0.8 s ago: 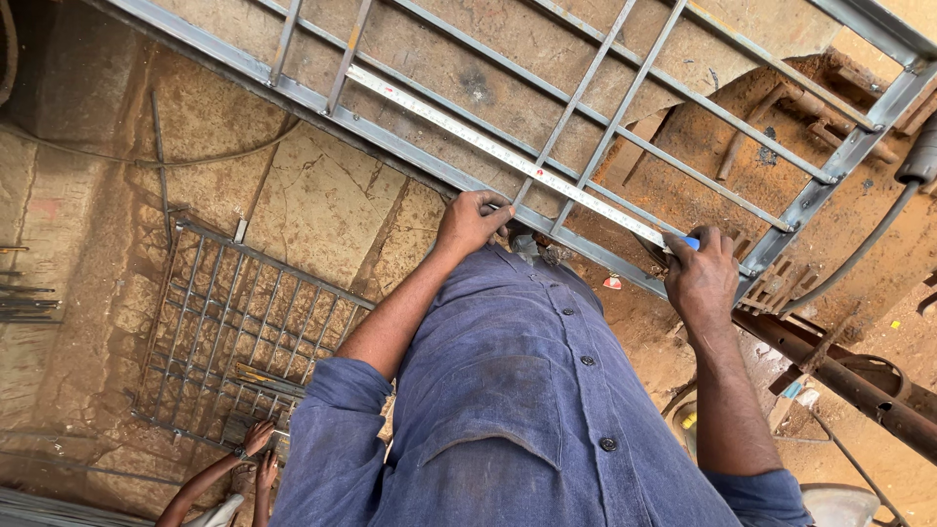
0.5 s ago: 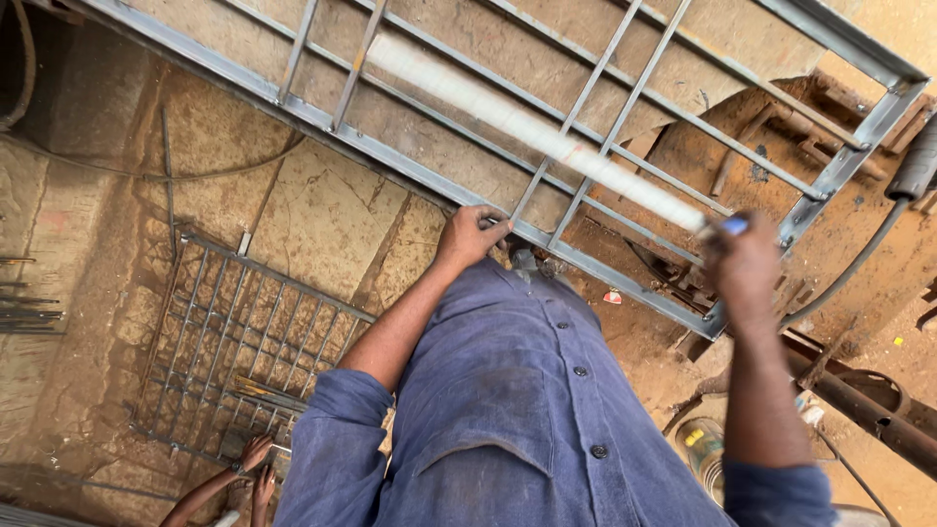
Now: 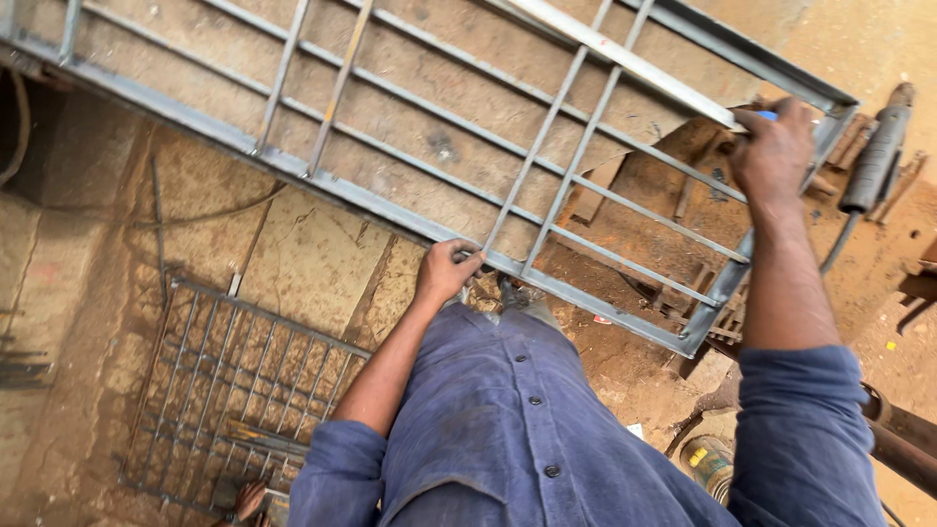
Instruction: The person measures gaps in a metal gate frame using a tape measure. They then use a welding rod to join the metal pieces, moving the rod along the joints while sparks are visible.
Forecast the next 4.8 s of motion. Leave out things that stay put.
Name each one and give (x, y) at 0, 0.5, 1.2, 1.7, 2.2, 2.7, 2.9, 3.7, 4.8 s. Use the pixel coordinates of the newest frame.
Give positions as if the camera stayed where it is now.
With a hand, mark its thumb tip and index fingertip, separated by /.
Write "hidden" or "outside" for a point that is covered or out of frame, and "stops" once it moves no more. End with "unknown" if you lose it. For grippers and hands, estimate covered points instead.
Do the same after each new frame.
white and blue tape measure: (761, 120) (737, 115) (718, 97) (705, 102) stops
black welding electrode holder: (878, 152) (878, 152) (878, 152) (878, 152) (885, 146) outside outside (887, 377) (774, 191)
left hand: (482, 256)/(479, 254) (481, 255)/(476, 253) (486, 255)/(483, 253) (487, 252)/(484, 250) (489, 255)/(485, 254) (491, 257)/(487, 258) (489, 257)/(485, 258) (476, 260)/(472, 259) (457, 262)/(454, 261)
right hand: (745, 137)/(736, 122) (726, 132)/(718, 112) (726, 98)/(727, 60) (798, 76)/(827, 46) (852, 183)/(894, 178) (917, 182)/outside (909, 226)/outside (868, 389)/(903, 378) (685, 253)/(823, 170)

